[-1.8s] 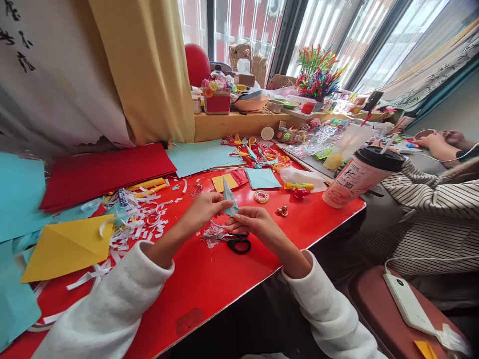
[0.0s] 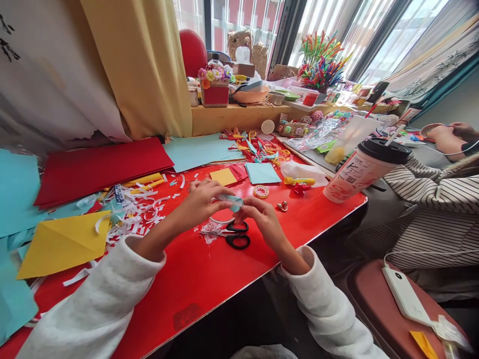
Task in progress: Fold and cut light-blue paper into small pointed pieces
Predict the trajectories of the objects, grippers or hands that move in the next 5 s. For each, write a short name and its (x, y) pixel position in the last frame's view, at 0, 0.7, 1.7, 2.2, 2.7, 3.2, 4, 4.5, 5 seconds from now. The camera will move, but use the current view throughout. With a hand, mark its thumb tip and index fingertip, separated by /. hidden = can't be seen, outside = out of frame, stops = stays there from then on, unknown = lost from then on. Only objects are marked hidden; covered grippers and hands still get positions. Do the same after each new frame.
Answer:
folded light-blue paper piece: (233, 202) (235, 201) (223, 200) (189, 210) (181, 209) stops
thin white tape roll: (222, 214) (222, 214) (222, 214) (214, 210) (220, 205) (244, 179) (228, 190) stops
black-handled scissors: (231, 233) (231, 233) (231, 233) (231, 233) (233, 232) (223, 234) (208, 253) stops
left hand: (234, 202)/(236, 196) (238, 212)/(237, 210) (230, 189)/(223, 197) (200, 202)/(194, 196) (220, 224)/(212, 222) (234, 224)/(232, 227) (221, 186)/(225, 179) (217, 184)/(222, 175) (225, 191)/(224, 193)
right hand: (243, 205)/(237, 209) (240, 204)/(237, 207) (228, 220)/(229, 219) (215, 213)/(217, 214) (224, 208)/(224, 212) (248, 186)/(245, 187) (237, 193)/(232, 192) (235, 195)/(227, 187) (234, 197)/(228, 182)

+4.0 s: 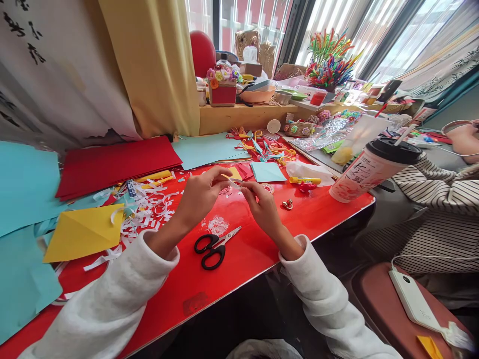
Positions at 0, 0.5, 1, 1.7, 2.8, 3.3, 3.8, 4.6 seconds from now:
folded light-blue paper piece: (192, 202) (192, 202) (192, 202) (192, 202) (192, 202) (192, 202) (199, 193) (208, 180)
thin white tape roll: (237, 185) (233, 187) (235, 187) (220, 183) (229, 207) stops
left hand: (229, 182)/(233, 176) (226, 180)/(230, 172) (233, 187)/(232, 189) (212, 169)/(216, 172) (206, 178)/(211, 149) (208, 181)/(209, 155) unknown
right hand: (244, 190)/(239, 188) (242, 191)/(234, 183) (241, 193)/(235, 179) (220, 176)/(216, 180) (222, 207)/(220, 192) (218, 179)/(217, 184) (211, 183)/(212, 185) (219, 176)/(219, 179)

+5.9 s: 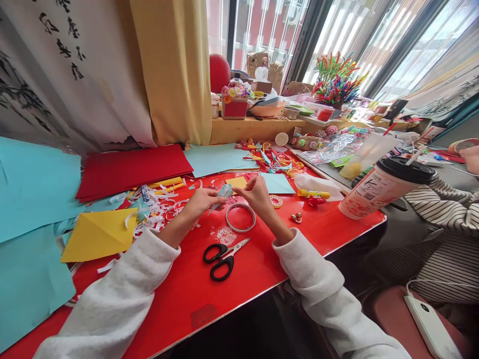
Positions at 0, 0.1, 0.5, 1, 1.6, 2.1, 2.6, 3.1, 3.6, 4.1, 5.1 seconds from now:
left hand: (230, 199)/(227, 200) (231, 199)/(227, 199) (233, 198)/(230, 201) (232, 190)/(228, 192) (226, 192)/(228, 188) (226, 195)/(228, 193) (225, 195)/(227, 194) (226, 196)/(228, 194) (225, 194)/(227, 193) (224, 195)/(233, 192) (222, 193)/(222, 191)
right hand: (232, 188)/(243, 186) (234, 185)/(240, 185) (233, 185)/(231, 196) (233, 186)/(228, 195) (229, 194)/(227, 197) (230, 198)/(226, 202) (230, 198)/(226, 203) (229, 198)/(226, 203) (227, 196)/(224, 201) (230, 194)/(227, 197) (237, 188)/(231, 184)

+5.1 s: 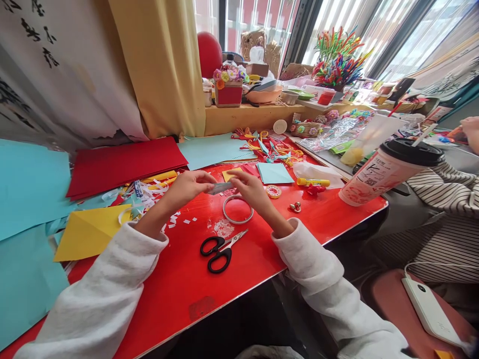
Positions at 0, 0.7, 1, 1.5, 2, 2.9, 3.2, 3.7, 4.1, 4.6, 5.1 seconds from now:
folded light-blue paper piece: (222, 187) (226, 167) (226, 165) (226, 167) (227, 169) (225, 170) (225, 170) (223, 171) (222, 175) (217, 176) (204, 196)
left hand: (216, 184)/(217, 183) (222, 177)/(220, 176) (221, 181)/(223, 179) (220, 184)/(225, 180) (220, 186)/(225, 181) (219, 186)/(224, 183) (217, 188)/(223, 184) (219, 183)/(221, 181) (204, 170)/(206, 170) (182, 177)/(183, 177) (179, 176)/(182, 176)
right hand: (232, 179)/(226, 175) (227, 181)/(223, 182) (228, 180)/(224, 182) (228, 180)/(223, 182) (227, 181)/(224, 185) (227, 182)/(223, 183) (226, 183)/(223, 186) (226, 183)/(223, 187) (227, 184)/(223, 185) (225, 187)/(218, 180) (213, 201)/(209, 188)

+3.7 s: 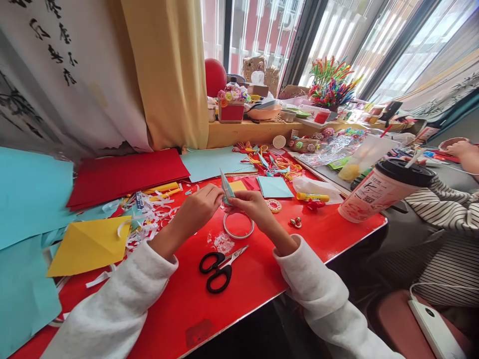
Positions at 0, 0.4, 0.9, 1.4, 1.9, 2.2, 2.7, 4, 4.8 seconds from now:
folded light-blue paper piece: (227, 188) (226, 193) (221, 193) (207, 212) (201, 228) stops
thin white tape roll: (239, 223) (239, 223) (239, 223) (239, 223) (236, 222) (230, 207) (236, 205) stops
left hand: (221, 198)/(223, 195) (207, 185)/(209, 184) (185, 190)/(185, 190) (182, 190)/(184, 189) (194, 200)/(202, 202) (223, 208)/(229, 198) (236, 205)/(235, 204) (234, 201)/(234, 202) (223, 194)/(227, 194)
right hand: (229, 199)/(225, 202) (229, 199)/(226, 200) (227, 202)/(221, 195) (214, 215)/(211, 202) (229, 224)/(233, 224) (238, 211)/(237, 213) (241, 208)/(243, 205) (239, 204)/(232, 204) (240, 214)/(236, 188)

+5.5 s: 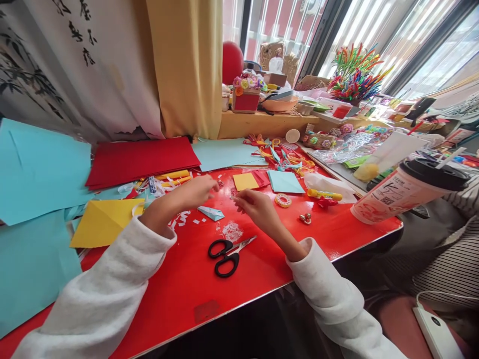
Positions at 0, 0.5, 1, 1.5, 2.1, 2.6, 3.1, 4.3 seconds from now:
folded light-blue paper piece: (213, 213) (218, 206) (220, 209) (220, 210) (223, 210) (224, 206) (224, 207) (233, 182)
left hand: (216, 197)/(221, 195) (216, 212)/(216, 211) (220, 213)/(222, 211) (223, 212)/(222, 210) (224, 210)/(223, 211) (228, 200)/(227, 203) (228, 198)/(228, 202) (234, 188)/(235, 189)
right hand: (233, 200)/(235, 204) (225, 200)/(227, 206) (229, 204)/(227, 208) (228, 205)/(227, 209) (225, 207)/(236, 204) (229, 202)/(227, 208) (230, 203)/(227, 207) (240, 192)/(235, 192)

